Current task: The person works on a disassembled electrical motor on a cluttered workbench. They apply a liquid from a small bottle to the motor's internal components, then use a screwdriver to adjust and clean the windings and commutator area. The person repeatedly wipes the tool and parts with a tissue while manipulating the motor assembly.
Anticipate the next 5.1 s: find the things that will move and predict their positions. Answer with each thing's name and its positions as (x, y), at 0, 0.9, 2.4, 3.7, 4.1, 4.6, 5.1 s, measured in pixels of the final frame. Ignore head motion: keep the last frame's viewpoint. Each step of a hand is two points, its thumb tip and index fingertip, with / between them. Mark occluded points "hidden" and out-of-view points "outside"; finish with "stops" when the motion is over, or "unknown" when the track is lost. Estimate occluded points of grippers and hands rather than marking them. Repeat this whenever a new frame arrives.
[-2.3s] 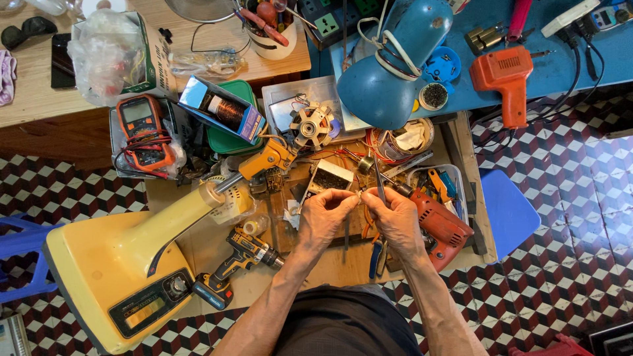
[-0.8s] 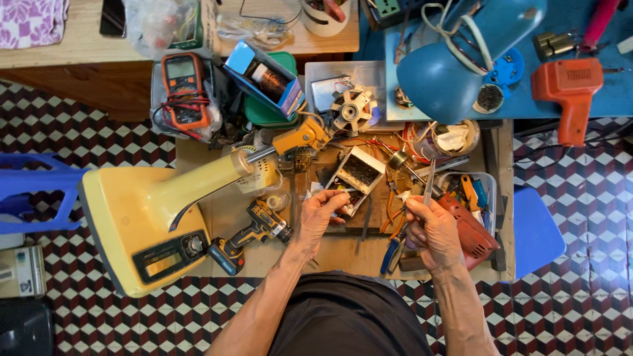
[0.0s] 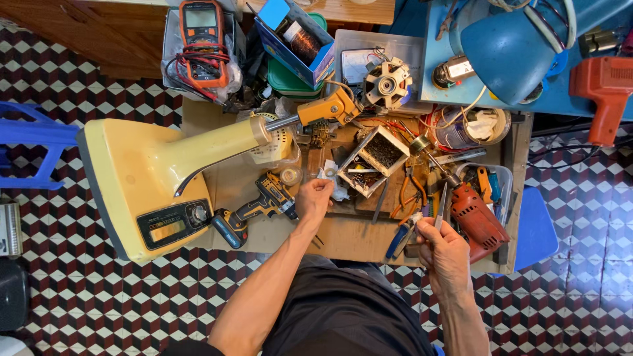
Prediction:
metal tweezers: (441, 208) (410, 170) (387, 170) (388, 171) (389, 165) (407, 103) (405, 100)
small wad of white tissue: hidden (388, 187) (379, 153) (380, 152) (382, 149) hidden hidden
electric fan motor: (388, 84) (388, 84) (388, 84) (388, 84) (388, 84) (388, 85) (398, 93)
left hand: (331, 184)/(330, 186) (382, 185)/(386, 183) (369, 155)/(371, 155) (371, 156)/(375, 157) (372, 151)/(372, 149) (385, 119)/(378, 64) (390, 125)/(400, 69)
right hand: (424, 224)/(421, 226) (399, 191)/(393, 193) (392, 194)/(395, 174) (393, 194)/(393, 175) (400, 187)/(397, 176) (412, 113)/(417, 117) (408, 114)/(415, 119)

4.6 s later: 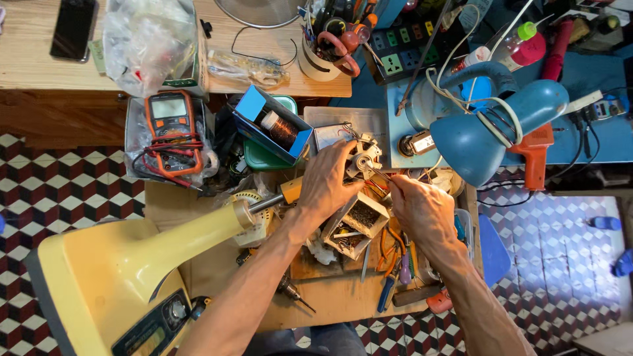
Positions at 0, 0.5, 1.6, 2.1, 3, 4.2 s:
left hand: (364, 187)/(351, 141) (366, 189)/(368, 140) (360, 179)/(370, 142) (359, 171)/(369, 140) (363, 185)/(366, 162) (366, 190)/(370, 138)
right hand: (390, 185)/(394, 187) (386, 184)/(392, 187) (390, 192)/(389, 182) (386, 173)/(390, 176) (380, 183)/(385, 181) (382, 181)/(383, 177)

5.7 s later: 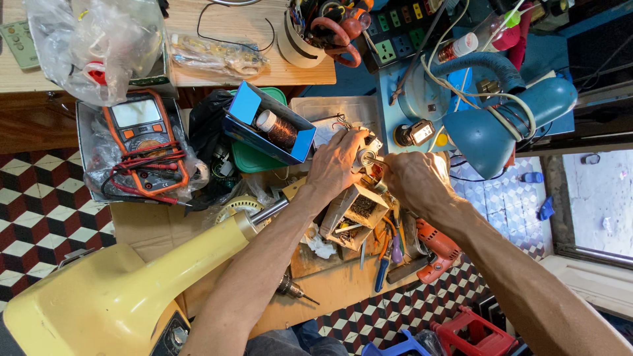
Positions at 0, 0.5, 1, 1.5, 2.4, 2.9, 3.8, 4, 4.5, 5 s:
metal tweezers: (379, 160) (381, 161) (383, 163) (386, 165) (391, 169) (406, 210) (357, 243) (380, 202) (329, 253) (320, 250)
left hand: (364, 177)/(365, 132) (362, 175)/(364, 132) (362, 176)/(365, 132) (361, 172)/(366, 131) (363, 178)/(364, 131) (357, 181)/(348, 128) (317, 267)/(311, 254) (337, 245)/(331, 231) (295, 262)/(290, 251) (307, 270)/(297, 254)
right hand: (392, 169)/(392, 178) (393, 175)/(385, 167) (394, 170)/(392, 171) (390, 171)/(396, 178) (402, 174)/(400, 174) (425, 229)/(415, 230) (373, 254)/(362, 249) (395, 225)/(384, 218) (338, 264)/(335, 257) (328, 262)/(327, 256)

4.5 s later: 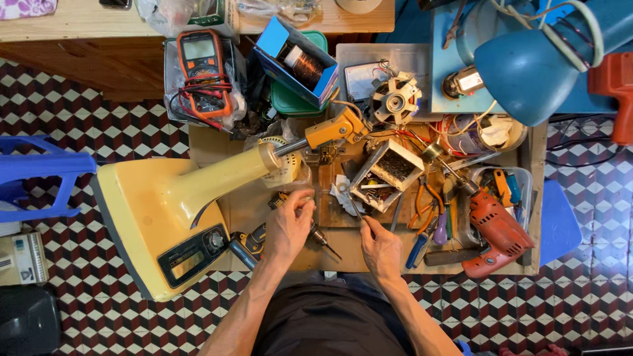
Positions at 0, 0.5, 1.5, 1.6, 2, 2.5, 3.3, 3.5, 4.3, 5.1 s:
metal tweezers: (357, 211) (352, 207) (413, 143) (413, 127) (414, 114) (410, 116) (414, 112) (415, 115) (358, 208) (440, 187)
left hand: (313, 204)/(312, 194) (335, 223)/(329, 208) (342, 194)/(335, 172) (343, 190)/(337, 167) (345, 201)/(340, 179) (344, 201)/(339, 179) (341, 203)/(335, 182) (341, 204)/(334, 182) (317, 215)/(314, 197) (349, 165)/(350, 154)
right hand: (363, 223)/(364, 217) (356, 220)/(359, 216) (419, 160)/(425, 156) (421, 138)/(427, 142) (418, 124)/(425, 136) (416, 125)/(426, 139) (423, 120)/(431, 135) (428, 129)/(431, 135) (364, 218)/(367, 217) (421, 194)/(419, 207)

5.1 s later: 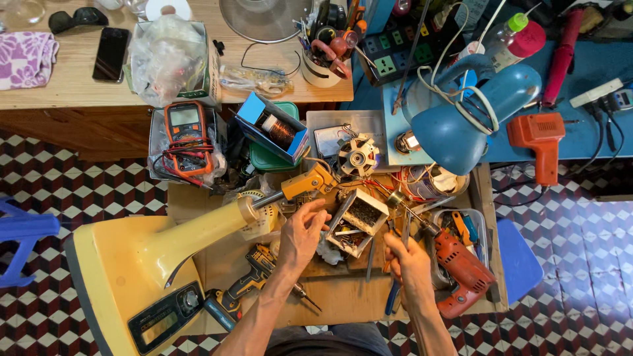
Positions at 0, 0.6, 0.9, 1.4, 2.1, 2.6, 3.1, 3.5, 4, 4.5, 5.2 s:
metal tweezers: (405, 229) (383, 148) (389, 168) (382, 235) (395, 244) (406, 251) (372, 236) (392, 249) (463, 207) (535, 165) (578, 157)
white two-compartment parts box: (357, 222) (357, 222) (357, 222) (357, 223) (379, 233) (373, 245) (255, 202) (322, 193) (471, 222) (522, 154) (544, 135)
orange soldering gun: (538, 135) (538, 135) (538, 135) (538, 135) (538, 135) (538, 135) (538, 135) (538, 135) (538, 135) (540, 133) (583, 124)
left hand: (323, 214)/(323, 204) (317, 231)/(316, 226) (318, 239)/(318, 228) (330, 234)/(326, 216) (354, 258)/(342, 226) (352, 273)/(342, 241) (250, 240)/(243, 211) (301, 232)/(293, 207) (433, 251)/(420, 219) (486, 189)/(459, 167) (510, 169)/(487, 154)
right hand: (390, 237)/(389, 249) (373, 146)/(377, 172) (379, 174)/(388, 186) (366, 240)/(367, 243) (382, 256)/(386, 258) (391, 263)/(389, 262) (366, 249)/(355, 244) (379, 260)/(370, 251) (499, 269)/(488, 258) (513, 175)/(528, 178) (554, 165)/(565, 174)

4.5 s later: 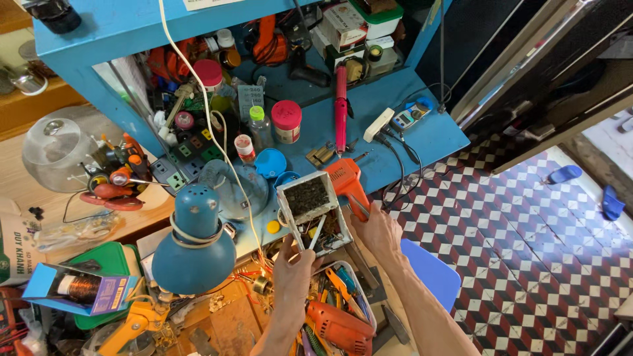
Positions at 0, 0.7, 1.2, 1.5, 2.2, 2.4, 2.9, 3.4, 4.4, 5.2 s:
metal tweezers: (358, 205) (396, 180) (416, 198) (419, 234) (299, 314) (272, 333) (283, 317) (253, 355) stops
white two-compartment parts box: (315, 215) (343, 181) (333, 180) (329, 163) stops
orange soldering gun: (344, 178) (380, 154) stops
electric fan motor: (178, 275) (178, 275) (178, 275) (178, 275) (178, 275) (178, 275) (178, 275) (178, 275) (199, 262) (188, 289)
yellow fan stand with orange pivot head: (109, 346) (109, 346) (109, 346) (109, 346) (109, 346) (109, 346) (109, 346) (109, 346) outside outside
left hand: (310, 253)/(292, 236) (340, 216)/(325, 206) (333, 210)/(319, 203) (331, 189)/(322, 184) outside/(257, 345) outside outside (149, 312)/(142, 297) (177, 319)/(154, 294) (172, 343)/(153, 313)
right hand: (353, 217)/(371, 211) (387, 191)/(403, 192) (400, 205)/(422, 194) (406, 238)/(426, 228) (306, 328)/(307, 325) (280, 348)/(291, 345) (286, 334)/(300, 328) (222, 298)/(236, 294) (196, 256)/(239, 245) (196, 294)/(226, 257)

